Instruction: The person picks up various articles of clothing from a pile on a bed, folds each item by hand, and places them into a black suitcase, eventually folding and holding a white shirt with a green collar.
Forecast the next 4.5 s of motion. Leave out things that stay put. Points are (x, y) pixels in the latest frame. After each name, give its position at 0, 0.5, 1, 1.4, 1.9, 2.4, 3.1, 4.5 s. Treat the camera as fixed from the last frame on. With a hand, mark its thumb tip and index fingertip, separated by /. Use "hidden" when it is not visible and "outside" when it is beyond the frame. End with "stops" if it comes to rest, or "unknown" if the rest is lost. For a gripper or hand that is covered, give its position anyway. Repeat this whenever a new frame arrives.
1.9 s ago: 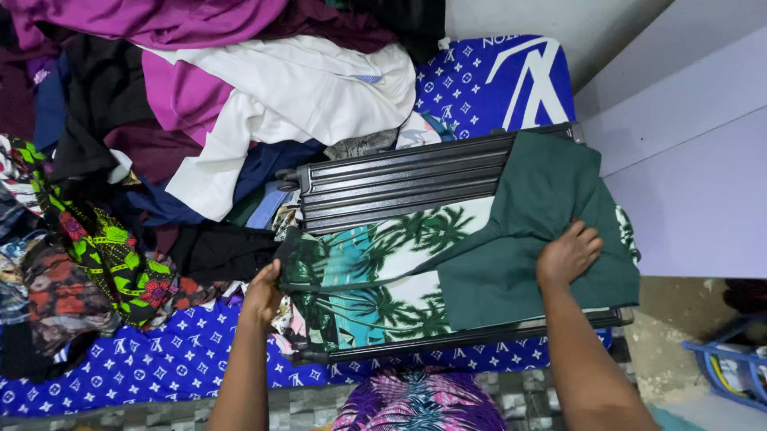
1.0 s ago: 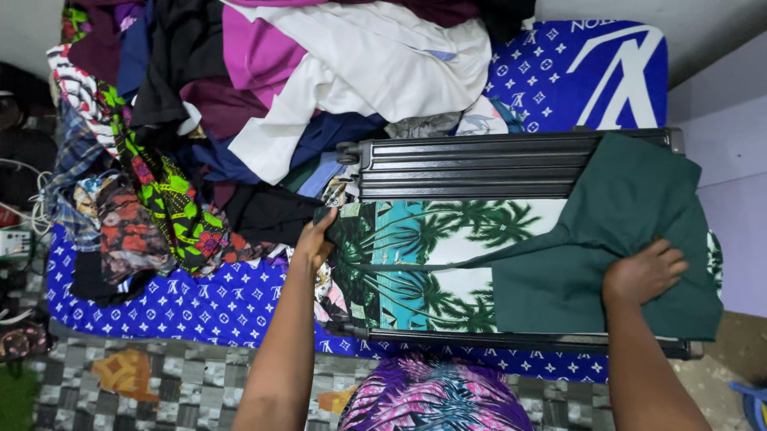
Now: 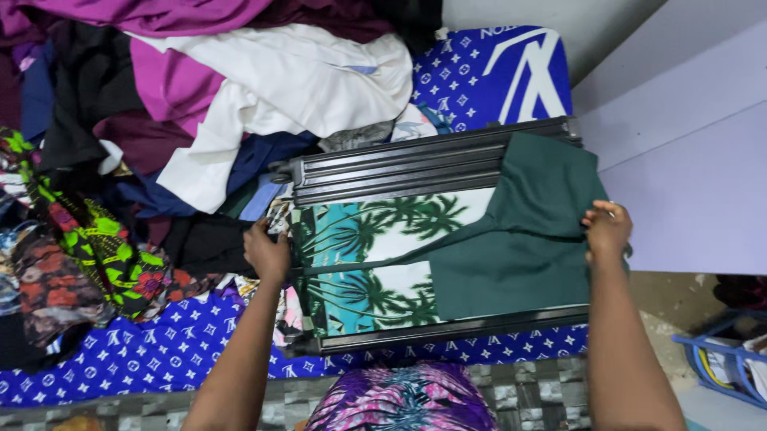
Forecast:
green and white palm-print shirt: (458, 249) (453, 249) (459, 261) (457, 262) (474, 265) (465, 263) (453, 261) (450, 256)
left hand: (284, 233)/(265, 220) (424, 261)/(427, 235) (416, 264)/(437, 261) (484, 263)/(512, 240) (476, 234)/(492, 223) (454, 245)/(451, 242) (442, 252)/(441, 251) (423, 220)/(419, 224)
right hand: (594, 204)/(594, 202) (594, 204)/(596, 186) (611, 288)/(603, 269) (571, 290)/(579, 264) (560, 247)/(548, 243) (496, 265)/(479, 250) (489, 273)/(499, 267) (508, 236)/(519, 234)

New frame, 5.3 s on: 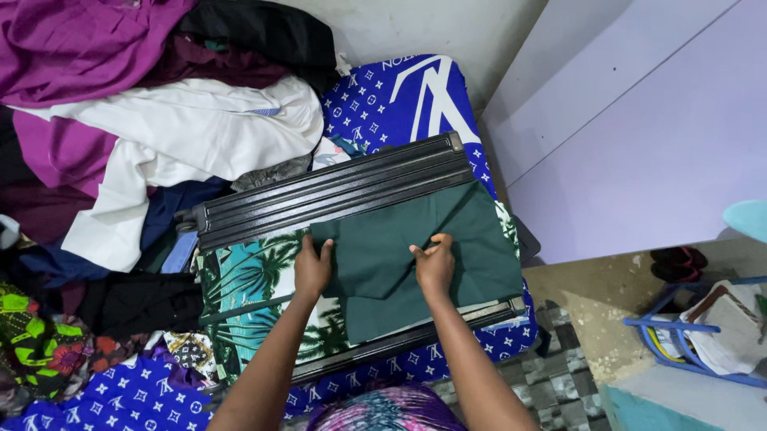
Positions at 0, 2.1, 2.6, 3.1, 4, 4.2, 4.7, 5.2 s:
green and white palm-print shirt: (363, 273) (368, 269) (350, 274) (344, 266) (372, 264) (374, 266) (366, 267) (355, 270)
left hand: (331, 242)/(314, 239) (306, 375)/(343, 331) unknown
right hand: (413, 249)/(433, 240) (397, 283)/(411, 250) (371, 301)/(389, 266) (366, 293)/(383, 261) (358, 287)/(355, 262) (358, 287)/(359, 264) (354, 294)/(354, 266) (349, 295)/(352, 264)

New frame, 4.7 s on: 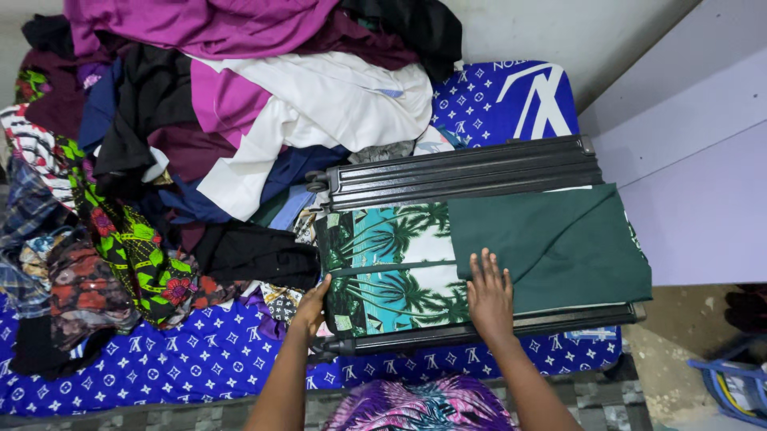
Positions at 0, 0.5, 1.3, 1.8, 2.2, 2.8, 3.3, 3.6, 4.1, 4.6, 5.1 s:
green and white palm-print shirt: (479, 260) (472, 261) (467, 260) (473, 263) (470, 274) (506, 264) (496, 262) (492, 266) (491, 261) (489, 261) (480, 257)
left hand: (328, 278)/(337, 282) (314, 274)/(319, 269) (313, 268)/(311, 254) (307, 267)/(304, 255) (313, 280)/(304, 267) (480, 301)/(490, 278) (383, 303)/(384, 291) (378, 290)/(378, 277) (424, 282)/(428, 272) (431, 272)/(427, 266) (423, 258)/(415, 253)
right hand: (469, 283)/(474, 255) (463, 283)/(473, 254) (458, 287)/(466, 251) (453, 286)/(457, 258) (439, 300)/(447, 271) (478, 288)/(471, 277) (503, 280)/(515, 265) (515, 274)/(541, 264) (461, 252)/(473, 237) (448, 248)/(452, 255) (449, 248)/(448, 250)

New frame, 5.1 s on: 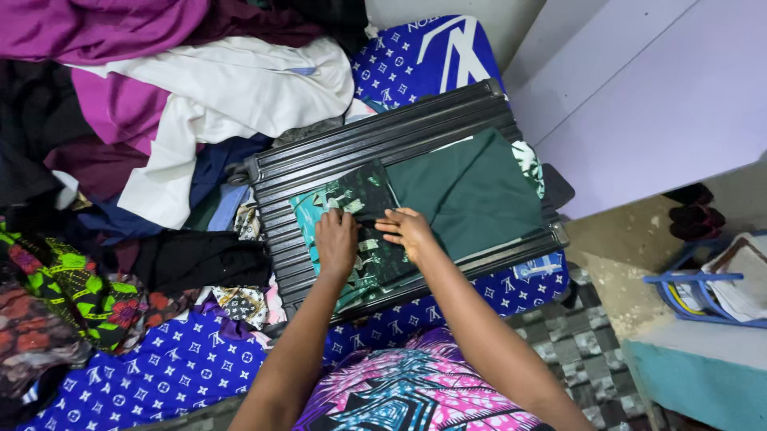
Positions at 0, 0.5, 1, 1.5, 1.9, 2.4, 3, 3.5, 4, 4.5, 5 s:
green and white palm-print shirt: (417, 213) (422, 211) (429, 211) (431, 209) (430, 207) (432, 209) (429, 207) (429, 207) (433, 208) stops
left hand: (360, 225)/(351, 222) (339, 237)/(343, 230) (334, 246)/(329, 235) (334, 243)/(330, 239) (330, 244)/(330, 239) (339, 251)/(334, 243) (364, 286)/(327, 250) (356, 269)/(327, 237) (323, 213)/(308, 193) (309, 200)/(306, 194) (308, 199)/(299, 203)
right hand: (388, 211)/(389, 214) (397, 214)/(398, 216) (400, 220)/(404, 207) (402, 222)/(410, 214) (409, 217)/(414, 217) (401, 212)/(408, 208) (385, 244)/(390, 213) (381, 243)/(387, 213) (384, 182)/(399, 163) (380, 189)/(389, 186) (384, 191)/(398, 186)

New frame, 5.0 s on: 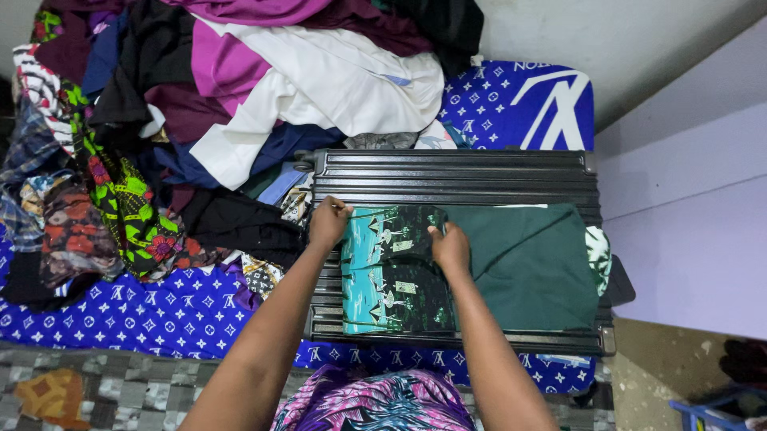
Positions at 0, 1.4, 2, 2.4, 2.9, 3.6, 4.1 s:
left hand: (351, 208)/(341, 208) (362, 253)/(346, 251) (427, 243)/(418, 242) (505, 271)/(511, 264) (421, 281)/(409, 273) (426, 269)/(417, 276) (435, 264)/(417, 275)
right hand: (429, 227)/(445, 226) (420, 276)/(427, 250) (414, 280)/(407, 264) (494, 320)/(474, 300) (547, 282)/(554, 283) (528, 233)/(535, 234) (518, 256)/(535, 245)

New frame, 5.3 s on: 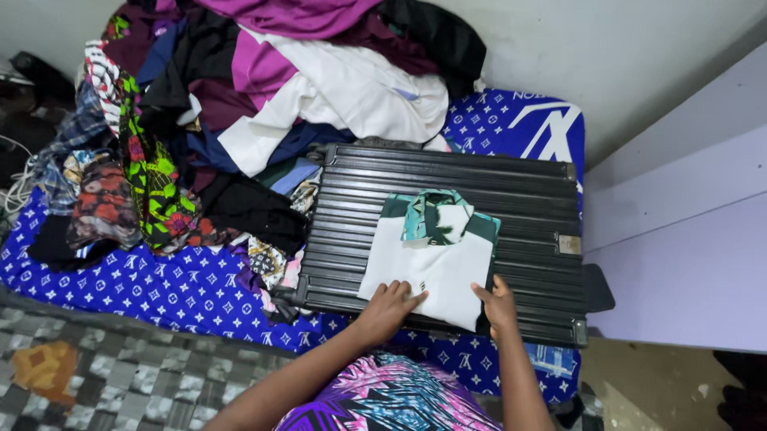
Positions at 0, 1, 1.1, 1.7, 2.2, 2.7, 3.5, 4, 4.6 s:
green and white palm-print shirt: (431, 257) (426, 266) (426, 266) (432, 271) (433, 274) (430, 268) stops
left hand: (401, 311)/(425, 291) (395, 242)/(397, 230) (392, 241)/(390, 229) (441, 206)/(445, 202) (436, 205)/(438, 205) (427, 207)/(420, 192) (464, 234)/(456, 236) (457, 219)/(452, 215) (416, 221)/(405, 208)
right hand: (471, 284)/(488, 274) (458, 227)/(463, 223) (470, 236)/(470, 228) (472, 234)/(475, 239) (491, 251)/(489, 244) (475, 256)/(477, 249) (465, 255)/(465, 258) (453, 264)/(467, 270) (452, 257)/(463, 258)

